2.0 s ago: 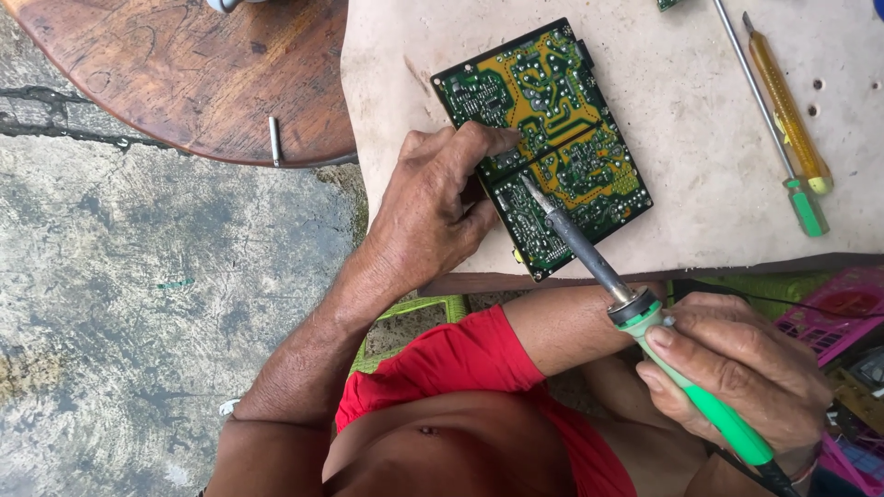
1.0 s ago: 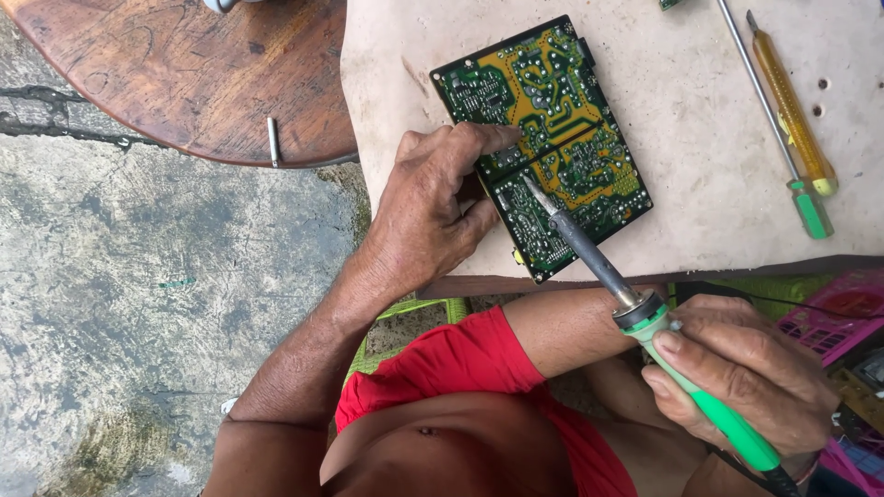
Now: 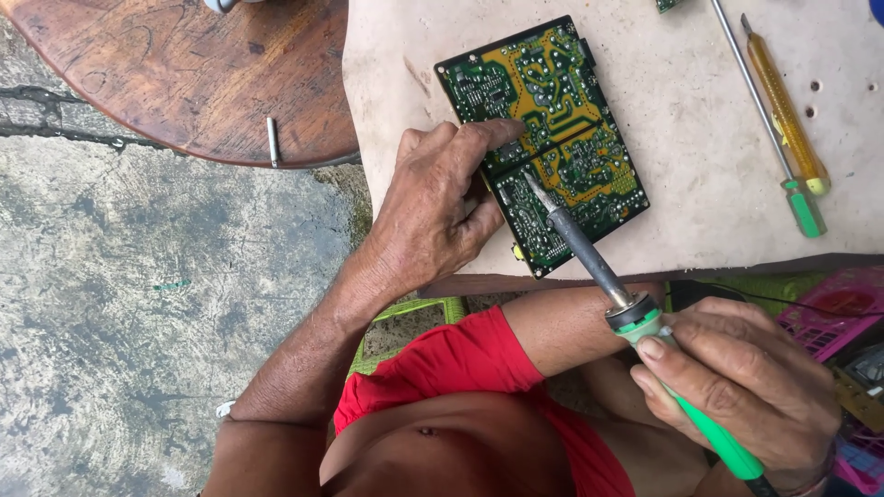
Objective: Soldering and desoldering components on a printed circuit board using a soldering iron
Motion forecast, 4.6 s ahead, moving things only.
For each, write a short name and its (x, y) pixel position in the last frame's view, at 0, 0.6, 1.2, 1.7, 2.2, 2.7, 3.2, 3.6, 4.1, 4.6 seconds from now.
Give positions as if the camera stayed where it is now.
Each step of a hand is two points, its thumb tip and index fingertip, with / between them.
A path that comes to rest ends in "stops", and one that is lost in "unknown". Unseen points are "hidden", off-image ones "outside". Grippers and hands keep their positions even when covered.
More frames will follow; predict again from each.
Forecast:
green-handled soldering iron: (633, 315) (628, 316) (623, 318) (622, 317) (621, 318) (619, 319) (619, 320) (621, 320) (617, 318) (613, 321)
left hand: (485, 201)/(519, 132) (489, 201)/(517, 132) (484, 202)/(516, 132) (487, 197)/(521, 131) (483, 192)/(517, 136) (504, 186)/(519, 136) (506, 188)/(519, 134) (509, 189)/(518, 134) (500, 191)/(519, 132) (495, 191)/(519, 131)
right hand: (637, 359)/(648, 348) (635, 357)/(638, 349) (644, 372)/(626, 355) (645, 368)/(624, 356) (621, 361)/(626, 354) (619, 359)/(627, 349) (620, 364)/(631, 353) (624, 367)/(631, 353) (619, 363)/(626, 350) (617, 368)/(621, 357)

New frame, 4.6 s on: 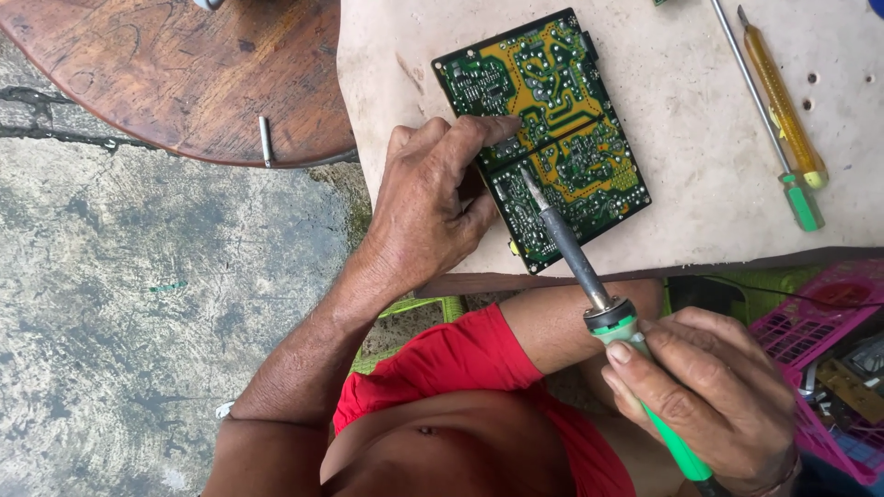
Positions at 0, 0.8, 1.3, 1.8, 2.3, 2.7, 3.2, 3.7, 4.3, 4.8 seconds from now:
large green and orange circuit board: (541, 141) (540, 141) (540, 142) (541, 142) (540, 142) (553, 140) (586, 122) (601, 125) (566, 157) (545, 166)
green-handled soldering iron: (610, 318) (611, 314) (611, 312) (619, 312) (618, 313) (596, 237) (701, 193) (721, 188) (670, 229) (635, 245)
left hand: (490, 188)/(513, 127) (492, 184)/(514, 130) (491, 183)/(514, 132) (489, 185)/(515, 135) (492, 184)/(515, 134) (503, 207)/(529, 116) (567, 170)/(549, 61) (558, 163)/(542, 51) (534, 192)/(510, 70) (518, 208)/(499, 163)
right hand: (614, 365)/(619, 354) (612, 358)/(623, 345) (612, 357)/(623, 344) (620, 359)/(630, 344) (616, 355)/(626, 344) (534, 286)/(579, 282) (638, 239)/(688, 239) (659, 239)/(708, 231) (617, 272)/(663, 273) (591, 284)/(627, 285)

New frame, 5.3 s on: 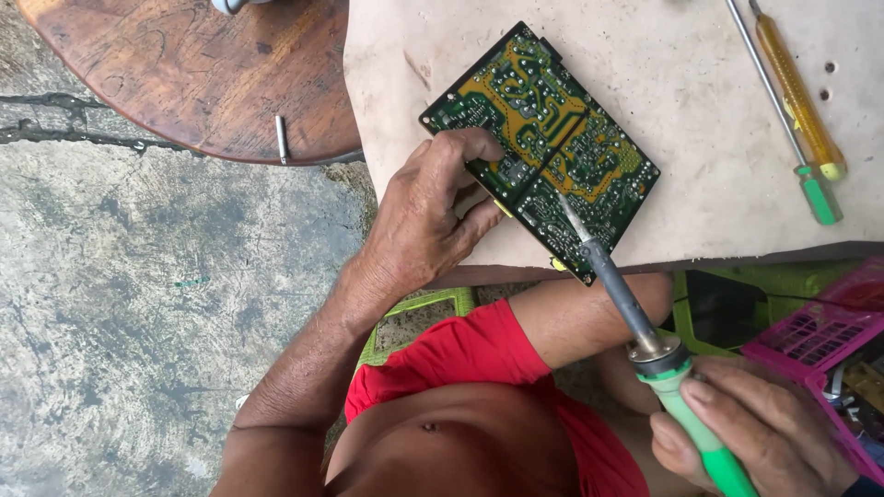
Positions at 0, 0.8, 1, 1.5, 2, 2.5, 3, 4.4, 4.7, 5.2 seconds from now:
green-handled soldering iron: (659, 358) (634, 343) (636, 343) (636, 334) (655, 327) (669, 318) (671, 323) (666, 322) stops
right hand: (658, 419)/(690, 381) (633, 392)/(652, 365) (636, 399)/(656, 365) (640, 383)/(659, 361) (662, 383)/(636, 354) (685, 390)/(686, 328) (689, 368)/(662, 333) (685, 399)/(678, 316) (681, 391)/(702, 344) (676, 390)/(692, 343)

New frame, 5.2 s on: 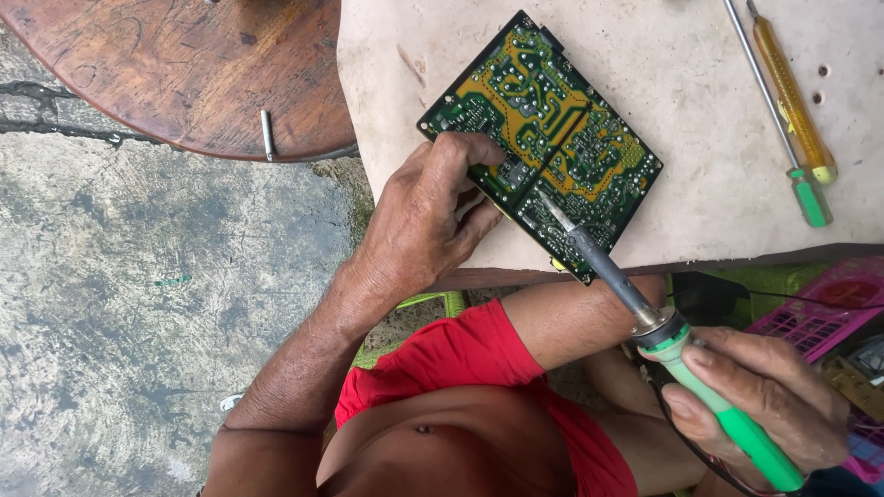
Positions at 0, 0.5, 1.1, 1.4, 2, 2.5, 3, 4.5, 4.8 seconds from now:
large green and orange circuit board: (541, 146) (541, 147) (541, 147) (540, 147) (582, 135) (657, 90) (655, 84) (625, 81) (619, 81)
green-handled soldering iron: (662, 331) (657, 330) (667, 322) (682, 304) (714, 209) (818, 109) (824, 102) (741, 86) (736, 87)
left hand: (496, 197)/(491, 165) (498, 194)/(494, 165) (496, 198)/(492, 166) (494, 197)/(492, 163) (541, 183)/(542, 124) (630, 131)/(604, 108) (630, 128)/(610, 113) (594, 81)/(580, 59) (589, 96)/(562, 89)
right hand: (674, 393)/(690, 348) (670, 398)/(690, 347) (686, 388)/(701, 340) (714, 364)/(719, 313) (622, 296)/(705, 256) (710, 176)/(793, 154) (709, 170)/(799, 144) (630, 165)/(711, 140) (621, 169)/(705, 141)

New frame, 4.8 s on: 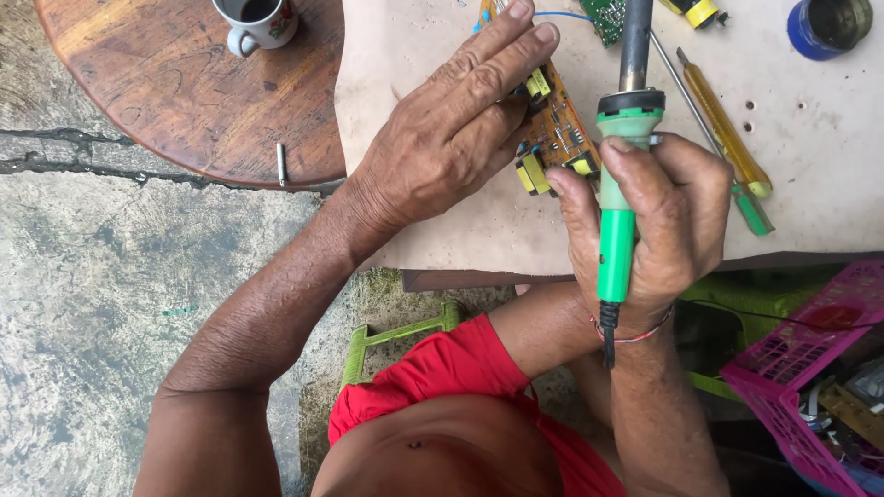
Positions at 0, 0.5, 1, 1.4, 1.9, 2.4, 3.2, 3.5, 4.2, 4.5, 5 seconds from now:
large green and orange circuit board: (552, 105) (538, 105) (578, 103) (580, 114) (552, 130) (533, 188) (590, 107) (572, 106) (583, 113) stops
green-handled soldering iron: (631, 105) (625, 109) (723, 73) (740, 39) (685, 94) (636, 252) (673, 287) (628, 309) (590, 297) (577, 289) (572, 288)
left hand: (535, 119)/(514, 114) (530, 118)/(517, 83) (546, 91)/(543, 65) (537, 95)/(534, 73) (520, 138)/(510, 110) (531, 217)/(525, 202) (547, 114)/(559, 91) (529, 122)/(541, 41) (517, 140)/(553, 62) stops
right hand: (558, 171)/(614, 146) (561, 166)/(609, 149) (629, 154)/(706, 119) (636, 131)/(713, 99) (623, 162)/(678, 154) (594, 284)/(633, 301) (639, 346)/(670, 315) (611, 364)/(650, 333) (571, 334)/(606, 323) (560, 324)/(592, 314) (551, 319)/(585, 311)

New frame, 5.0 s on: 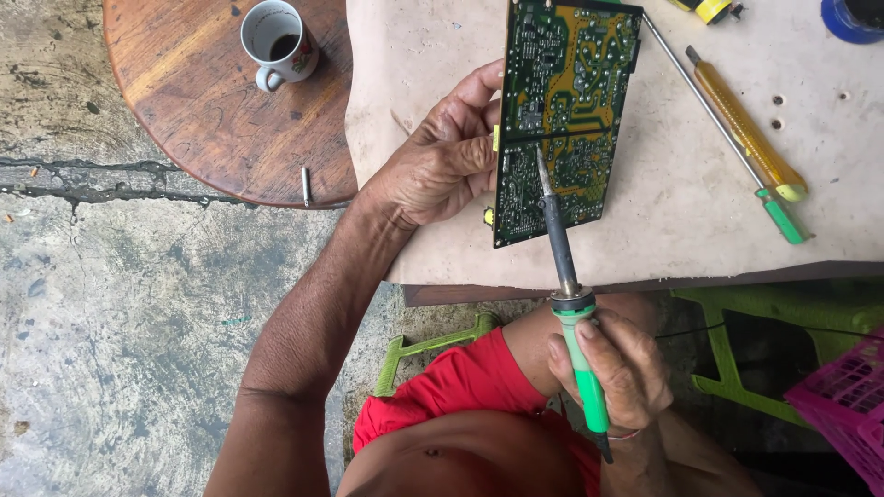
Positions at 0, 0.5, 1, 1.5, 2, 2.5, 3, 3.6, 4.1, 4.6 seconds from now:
large green and orange circuit board: (565, 121) (564, 121) (561, 121) (564, 122) (560, 122) (554, 120) (552, 122) (550, 121) (546, 109) (558, 128)
green-handled soldering iron: (573, 302) (567, 303) (563, 298) (572, 301) (563, 308) (568, 308) (567, 304) (569, 302) (590, 298) (671, 185)
left hand: (499, 155)/(534, 76) (496, 157)/(532, 73) (501, 151)/(528, 70) (495, 155)/(528, 73) (491, 153)/(520, 72) (490, 150)/(518, 70) (495, 150)/(518, 68) (487, 150)/(515, 71) (498, 136)/(509, 64) (551, 153)/(527, 83)
right hand: (553, 335)/(585, 327) (549, 335)/(578, 330) (546, 332)/(571, 326) (562, 344)/(592, 327) (548, 346)/(579, 335) (553, 344)/(583, 337) (552, 341)/(580, 335) (552, 339)/(582, 330) (569, 332)/(592, 332) (597, 231)/(641, 220)

